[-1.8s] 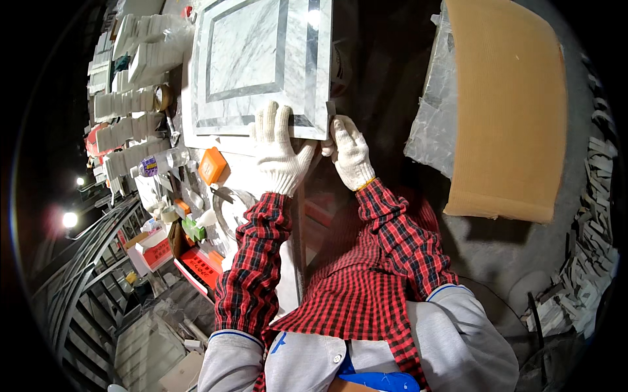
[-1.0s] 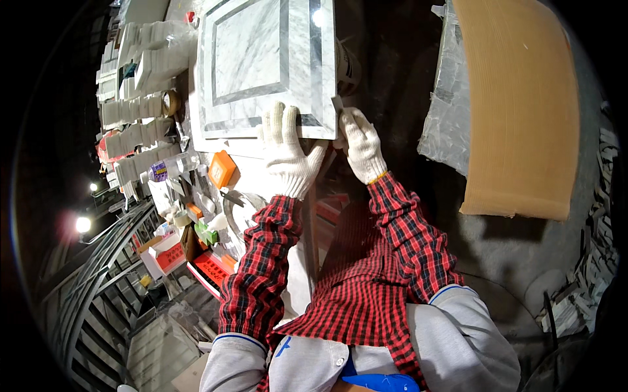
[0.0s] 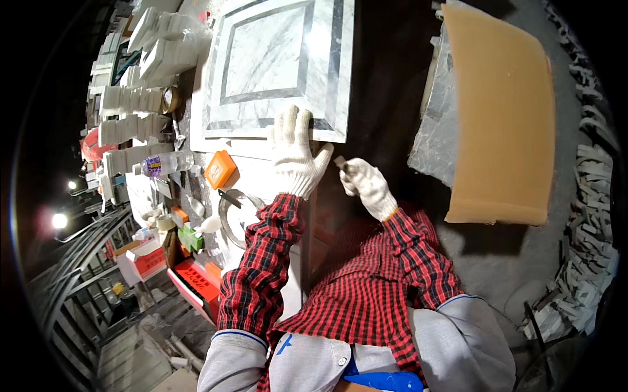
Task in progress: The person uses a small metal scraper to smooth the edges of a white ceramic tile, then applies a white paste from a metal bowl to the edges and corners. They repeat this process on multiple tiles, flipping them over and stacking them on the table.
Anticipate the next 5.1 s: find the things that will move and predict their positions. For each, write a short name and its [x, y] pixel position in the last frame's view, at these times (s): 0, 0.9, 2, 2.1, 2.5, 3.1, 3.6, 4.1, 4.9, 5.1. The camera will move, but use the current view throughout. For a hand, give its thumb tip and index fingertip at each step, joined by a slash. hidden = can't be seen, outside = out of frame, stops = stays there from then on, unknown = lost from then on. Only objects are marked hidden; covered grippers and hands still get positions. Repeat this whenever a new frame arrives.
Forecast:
white marble tile with gray square borders: [270, 55] [257, 68] [261, 67] [259, 67] [264, 61] [250, 70] [248, 79] [245, 82] [247, 75] [251, 74]
small metal scraper: [341, 163] [380, 132] [368, 150] [380, 111] [339, 60] [315, 79] [311, 81] [333, 82] outside outside
left hand: [328, 146]/[306, 109] [331, 144]/[313, 116] [315, 147]/[305, 121] [312, 152]/[298, 130] [330, 154]/[334, 137] [341, 194]/[325, 175] [314, 203]/[305, 192] [314, 201]/[300, 185] [333, 196]/[293, 169] [328, 173]/[287, 153]
right hand: [351, 170]/[344, 169] [372, 143]/[398, 147] [379, 145]/[382, 144] [392, 113]/[390, 119] [350, 69]/[346, 78] [325, 89]/[319, 98] [318, 90]/[316, 99] [343, 85]/[341, 93] [361, 2]/[363, 8] outside/[351, 4]

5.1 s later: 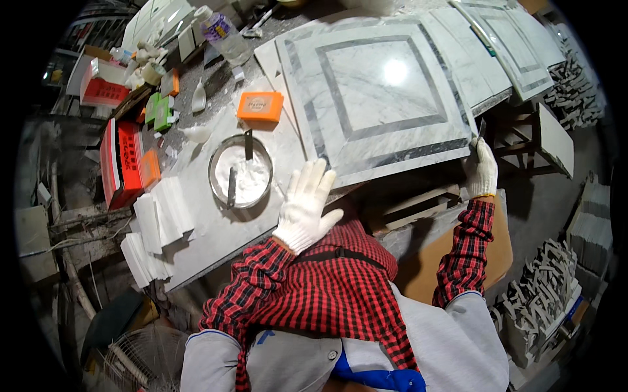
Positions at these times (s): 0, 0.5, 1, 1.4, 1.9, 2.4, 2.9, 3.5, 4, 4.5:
white marble tile with gray square borders: [381, 86] [390, 99] [399, 85] [397, 86] [398, 84] [396, 84] [399, 88] [403, 88] [405, 90] [403, 84]
small metal scraper: [482, 130] [482, 171] [486, 158] [493, 167] [495, 163] [484, 167] [495, 168] [482, 179] [467, 177] [457, 156]
left hand: [336, 212]/[330, 171] [323, 209]/[311, 173] [333, 182]/[321, 150] [386, 219]/[391, 176] [383, 221]/[395, 185] [336, 200]/[328, 162] [327, 201]/[327, 167] [328, 200]/[332, 168] [373, 188]/[393, 157] [380, 176]/[401, 143]
right hand: [482, 141]/[474, 136] [479, 181]/[473, 177] [485, 167]/[479, 164] [490, 176]/[484, 171] [492, 173]/[485, 166] [489, 175]/[481, 171] [493, 177]/[487, 173] [479, 188]/[473, 185] [462, 186]/[457, 179] [462, 166]/[454, 166]

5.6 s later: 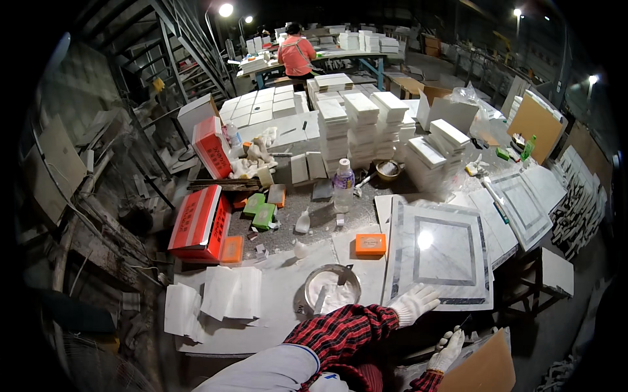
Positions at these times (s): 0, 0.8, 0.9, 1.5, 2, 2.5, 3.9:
small metal scraper: [464, 322] [468, 328] [472, 323] [470, 314] [481, 306] [474, 307] [447, 350]
left hand: [423, 311]/[437, 299] [435, 295]/[445, 279] [432, 296]/[442, 280] [424, 290]/[437, 274] [422, 290]/[435, 273] [422, 290]/[436, 274] [423, 321]/[427, 299]
right hand: [461, 331]/[459, 327] [465, 333]/[462, 329] [468, 328]/[463, 324] [467, 318]/[464, 312] [476, 310]/[475, 304] [469, 311]/[466, 306] [440, 353]/[434, 355]

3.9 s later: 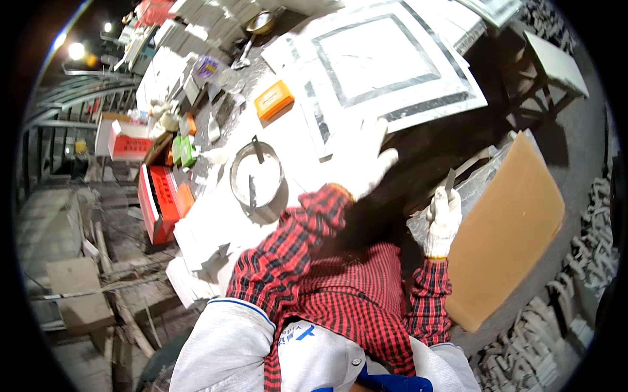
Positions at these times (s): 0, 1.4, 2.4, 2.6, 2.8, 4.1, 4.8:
small metal scraper: [450, 180] [386, 91] [274, 139] [265, 167] [264, 167] [270, 164] [270, 164]
left hand: [390, 153]/[380, 122] [368, 173]/[363, 137] [382, 136]/[381, 128] [376, 167]/[374, 156] [369, 183]/[367, 169] [328, 115]/[301, 116] [326, 119]/[301, 120]
right hand: [441, 187]/[436, 192] [397, 99]/[398, 103] [305, 136]/[291, 132] [290, 165]/[286, 162] [279, 180]/[281, 174] [423, 25]/[422, 12] [399, 17]/[399, 2]

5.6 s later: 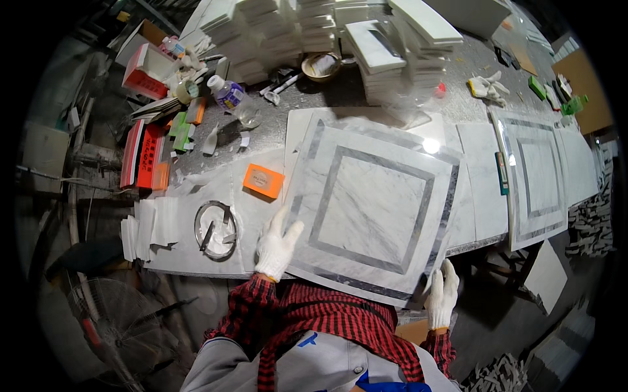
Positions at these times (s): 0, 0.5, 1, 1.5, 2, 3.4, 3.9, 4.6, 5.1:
white marble tile with gray square borders: [371, 209] [380, 218] [378, 218] [396, 217] [411, 112] [409, 65] [402, 60] [394, 65] [386, 71]
small orange box with label: [263, 180] [263, 180] [263, 180] [263, 180] [263, 180] [263, 180] [263, 180] [234, 175] [237, 177]
left hand: [300, 226]/[284, 208] [300, 265]/[280, 248] [285, 278]/[273, 260] [286, 301]/[281, 268] [223, 139]/[246, 124] [319, 120]/[303, 116] [252, 130]/[242, 113] [331, 183]/[314, 158] [283, 188]/[247, 167]
right hand: [439, 272]/[447, 263] [457, 270]/[463, 260] [462, 279]/[472, 261] [500, 272]/[495, 255] [580, 146]/[551, 134] outside outside outside [451, 2]/outside

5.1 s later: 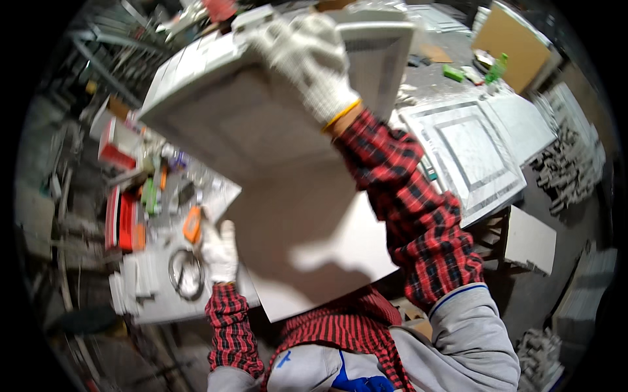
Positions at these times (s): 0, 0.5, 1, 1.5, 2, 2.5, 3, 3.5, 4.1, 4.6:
white marble tile with gray square borders: [270, 113] [288, 122] [259, 141] [181, 148] [193, 131] [162, 172] [165, 162] [168, 164] [163, 167] [172, 173]
clear plastic sheet: [316, 128] [316, 128] [316, 128] [316, 128] [316, 128] [316, 128] [316, 128] [316, 128] [311, 144] [320, 204]
left hand: [229, 226]/[201, 215] [159, 142]/[155, 138] [118, 236]/[119, 222] [91, 251]/[87, 232] [78, 222]/[74, 211] [83, 219]/[85, 221] [90, 176]/[90, 194] [86, 188]/[91, 200] [93, 177]/[82, 211] [90, 176]/[79, 204]
right hand: [273, 47]/[264, 39] [406, 81]/[417, 64] [373, 98]/[359, 103] [316, 69]/[305, 74] [278, 70]/[271, 72] [241, 99]/[244, 96] [249, 86]/[248, 87] [286, 124]/[294, 109] [352, 123]/[348, 126] [353, 169]/[352, 168]

